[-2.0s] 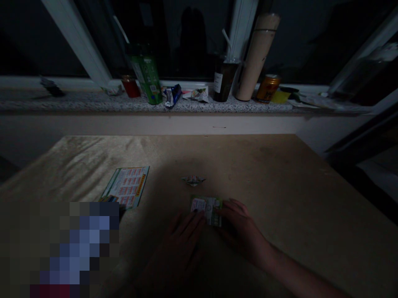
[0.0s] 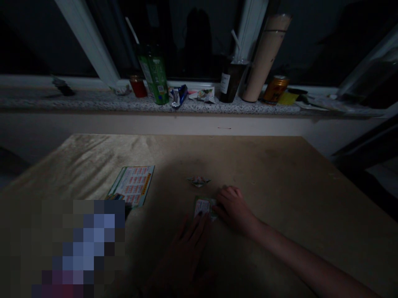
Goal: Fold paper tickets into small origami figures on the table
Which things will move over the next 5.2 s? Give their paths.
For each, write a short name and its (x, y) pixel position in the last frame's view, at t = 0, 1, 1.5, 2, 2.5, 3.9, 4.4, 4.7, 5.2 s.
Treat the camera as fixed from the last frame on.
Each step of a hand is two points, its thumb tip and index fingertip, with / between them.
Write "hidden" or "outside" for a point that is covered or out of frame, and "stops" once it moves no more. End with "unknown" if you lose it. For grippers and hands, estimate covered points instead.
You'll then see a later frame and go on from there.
right hand: (213, 205)/(216, 207) (214, 203)/(215, 204) (214, 203)/(215, 205) (214, 204)/(214, 205) (215, 205)/(215, 207) (224, 230)/(217, 217) (228, 226)/(220, 213) (231, 221)/(224, 210) (227, 229)/(218, 213)

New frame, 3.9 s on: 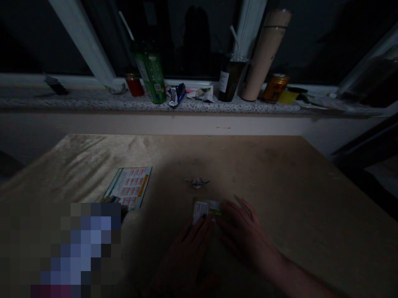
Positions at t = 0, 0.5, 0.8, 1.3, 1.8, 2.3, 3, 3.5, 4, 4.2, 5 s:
green and white folded paper ticket: (207, 210) (208, 211) (209, 210) (209, 210) (209, 210) (209, 210) (204, 210) (203, 213) (213, 215) stops
left hand: (214, 274)/(216, 225) (214, 275)/(216, 226) (214, 276)/(216, 226) (212, 274)/(216, 226) (213, 276)/(217, 227) (213, 276)/(217, 226) (207, 233)/(214, 222) (201, 233)/(215, 229) (200, 220)/(202, 213) (196, 218)/(199, 220) (202, 223)/(206, 206)
right hand: (223, 233)/(216, 219) (227, 229)/(219, 215) (230, 223)/(223, 212) (226, 231)/(216, 216) (231, 225)/(223, 213) (232, 222)/(223, 213) (225, 231)/(219, 232) (220, 234)/(210, 226) (230, 220)/(226, 220) (229, 219)/(227, 223) (225, 215)/(235, 226)

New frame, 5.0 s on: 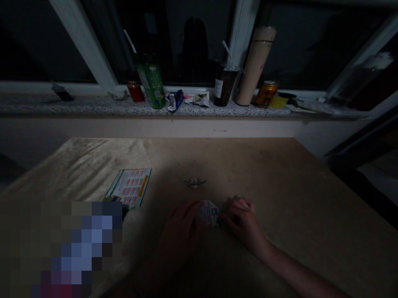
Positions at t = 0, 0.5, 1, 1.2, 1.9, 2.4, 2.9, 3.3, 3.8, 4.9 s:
left hand: (199, 219)/(203, 204) (213, 245)/(216, 213) (216, 254)/(218, 214) (215, 258)/(217, 214) (217, 259)/(218, 216) (215, 260)/(217, 215) (215, 250)/(214, 210) (214, 250)/(213, 210) unknown
right hand: (221, 213)/(231, 223) (221, 217)/(227, 224) (222, 215)/(225, 221) (223, 212)/(223, 219) (219, 219)/(211, 210) (225, 221)/(216, 214) (226, 220)/(219, 214) (225, 224)/(216, 217) (226, 222)/(218, 214) (220, 246)/(204, 221)

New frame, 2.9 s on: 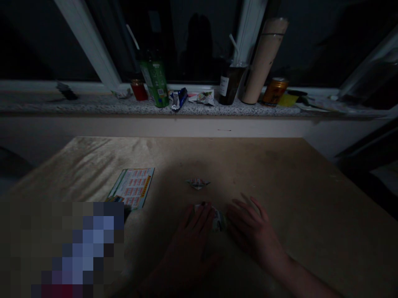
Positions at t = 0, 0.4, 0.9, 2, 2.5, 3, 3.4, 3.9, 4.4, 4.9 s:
green and white folded paper ticket: (212, 217) (212, 217) (212, 219) (207, 220) (205, 223) (205, 224) (205, 221) stops
right hand: (231, 224)/(223, 217) (230, 228)/(220, 221) (231, 227)/(222, 217) (224, 251)/(208, 225) (220, 256)/(202, 223) (219, 251)/(203, 218) (217, 255)/(204, 217) (213, 256)/(202, 217) (213, 254)/(202, 219) (211, 249)/(201, 217)

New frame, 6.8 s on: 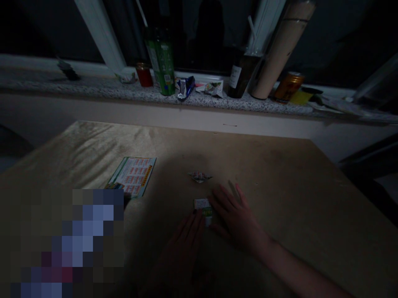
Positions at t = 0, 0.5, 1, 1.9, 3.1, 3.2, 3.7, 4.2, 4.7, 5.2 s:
green and white folded paper ticket: (203, 210) (203, 211) (203, 211) (204, 210) (204, 210) (204, 210) (202, 213) (205, 212) (209, 217) (207, 219)
left hand: (210, 271)/(207, 220) (209, 275)/(208, 220) (211, 274)/(208, 219) (212, 273)/(208, 221) (210, 259)/(208, 219) (208, 254)/(208, 217) (202, 228)/(207, 215) (204, 230)/(211, 227) (202, 232)/(209, 240) (191, 221)/(201, 224)
right hand: (212, 223)/(207, 199) (215, 226)/(204, 209) (218, 231)/(206, 219) (213, 242)/(209, 231) (214, 229)/(208, 227) (215, 227)/(209, 224) (216, 225)/(206, 214) (220, 224)/(207, 215) (221, 222)/(209, 214) (221, 229)/(212, 222)

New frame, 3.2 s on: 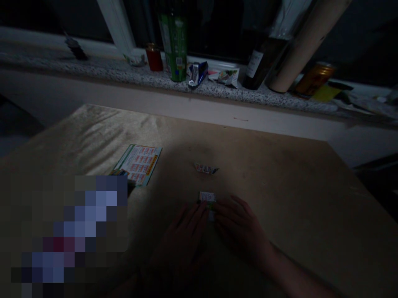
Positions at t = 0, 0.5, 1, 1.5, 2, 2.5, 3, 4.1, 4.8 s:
green and white folded paper ticket: (208, 204) (206, 208) (209, 207) (213, 213) (210, 214) (212, 213) (210, 210) (211, 204) (209, 203)
left hand: (209, 248)/(211, 212) (205, 223)/(211, 210) (208, 225)/(215, 223) (206, 227)/(212, 235) (195, 215)/(204, 219) (191, 214)/(204, 209) (205, 250)/(213, 215) (205, 258)/(213, 213) (207, 264)/(216, 216)
right hand: (218, 223)/(212, 220) (219, 221)/(210, 209) (224, 221)/(211, 211) (225, 219)/(213, 210) (225, 225)/(215, 218) (221, 229)/(214, 221) (221, 227)/(214, 221) (222, 208)/(225, 210) (218, 202)/(218, 203)

